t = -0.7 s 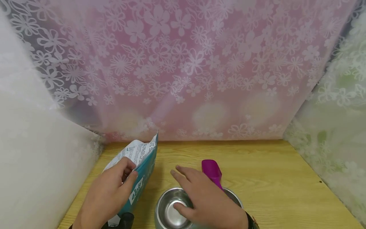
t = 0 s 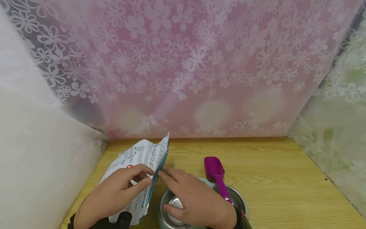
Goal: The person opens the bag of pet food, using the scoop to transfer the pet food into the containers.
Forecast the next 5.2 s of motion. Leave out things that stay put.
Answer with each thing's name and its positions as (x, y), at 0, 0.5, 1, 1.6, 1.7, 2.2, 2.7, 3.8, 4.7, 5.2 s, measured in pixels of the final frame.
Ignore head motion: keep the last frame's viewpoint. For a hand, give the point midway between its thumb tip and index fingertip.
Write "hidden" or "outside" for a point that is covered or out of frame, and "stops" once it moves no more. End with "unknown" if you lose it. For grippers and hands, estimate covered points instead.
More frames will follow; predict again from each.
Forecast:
teal and white pet food bag: (136, 178) (137, 179) (136, 179) (143, 176) (143, 178) (137, 180) (144, 178) (142, 183) (137, 183) (134, 184)
magenta plastic scoop: (218, 178) (218, 178) (218, 178) (218, 178) (218, 178) (218, 178) (218, 178) (216, 180) (232, 152) (183, 180)
left hand: (156, 175) (158, 179) (150, 177) (139, 173) (136, 176) (153, 184) (134, 172) stops
right hand: (163, 188) (162, 188) (163, 188) (163, 201) (161, 203) (158, 194) (160, 205) (223, 196) (262, 152) (203, 178)

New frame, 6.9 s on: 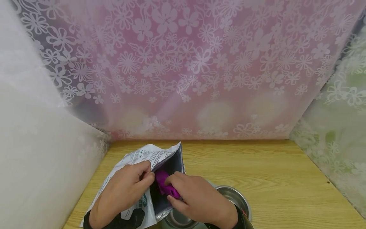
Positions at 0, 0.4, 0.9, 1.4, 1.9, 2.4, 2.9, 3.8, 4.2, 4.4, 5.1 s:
teal and white pet food bag: (144, 184) (144, 185) (144, 184) (146, 181) (147, 181) (147, 182) (147, 183) (146, 178) (143, 178) stops
magenta plastic scoop: (166, 185) (166, 185) (168, 182) (165, 180) (165, 182) (165, 183) (163, 183) (157, 180) (157, 178) (159, 175) (167, 176)
left hand: (151, 177) (152, 177) (149, 178) (143, 175) (144, 175) (145, 175) (146, 175) (137, 169) (133, 168) stops
right hand: (170, 192) (169, 191) (172, 185) (170, 183) (169, 186) (169, 177) (166, 182) (164, 181) (167, 178) (171, 175) (183, 174)

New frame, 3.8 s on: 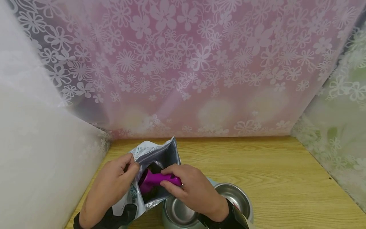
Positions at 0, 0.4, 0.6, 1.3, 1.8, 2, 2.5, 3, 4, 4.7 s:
magenta plastic scoop: (157, 179) (157, 177) (159, 173) (167, 174) (176, 174) (182, 171) (191, 171) (192, 168) (247, 175) (248, 191)
right hand: (164, 179) (167, 176) (172, 174) (183, 172) (198, 168) (206, 165) (220, 165) (223, 166) (292, 175) (281, 189)

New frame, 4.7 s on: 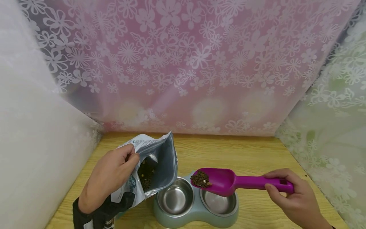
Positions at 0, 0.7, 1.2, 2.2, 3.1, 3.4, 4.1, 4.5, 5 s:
magenta plastic scoop: (239, 182) (214, 187) (211, 187) (208, 191) (233, 161) (196, 170) (172, 182) (166, 183) (164, 179)
left hand: (135, 159) (135, 158) (134, 159) (135, 159) (140, 161) (144, 163) (150, 168) (150, 168) (154, 169)
right hand: (268, 180) (236, 184) (230, 184) (221, 195) (270, 156) (215, 167) (176, 184) (170, 186) (167, 181)

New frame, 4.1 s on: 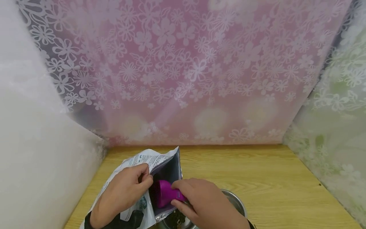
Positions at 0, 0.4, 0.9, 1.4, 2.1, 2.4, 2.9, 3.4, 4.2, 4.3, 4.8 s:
magenta plastic scoop: (170, 193) (165, 195) (163, 191) (163, 188) (163, 191) (162, 190) (163, 186) stops
left hand: (149, 180) (149, 180) (152, 180) (155, 173) (157, 173) (154, 172) stops
right hand: (174, 196) (169, 198) (167, 193) (167, 190) (165, 194) (165, 193) (168, 185) (164, 183) (165, 182) (166, 182) (169, 181)

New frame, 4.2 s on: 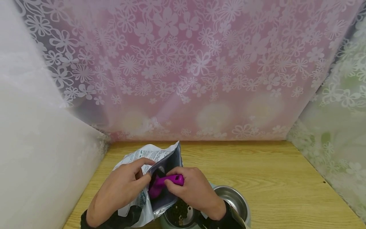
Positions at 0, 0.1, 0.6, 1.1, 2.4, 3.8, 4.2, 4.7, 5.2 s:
magenta plastic scoop: (163, 183) (163, 182) (165, 182) (168, 179) (158, 183) hidden (216, 175) (264, 184) (270, 195)
left hand: (155, 169) (155, 169) (155, 169) (155, 169) (147, 159) stops
right hand: (167, 180) (168, 180) (171, 179) (177, 176) (165, 180) unknown

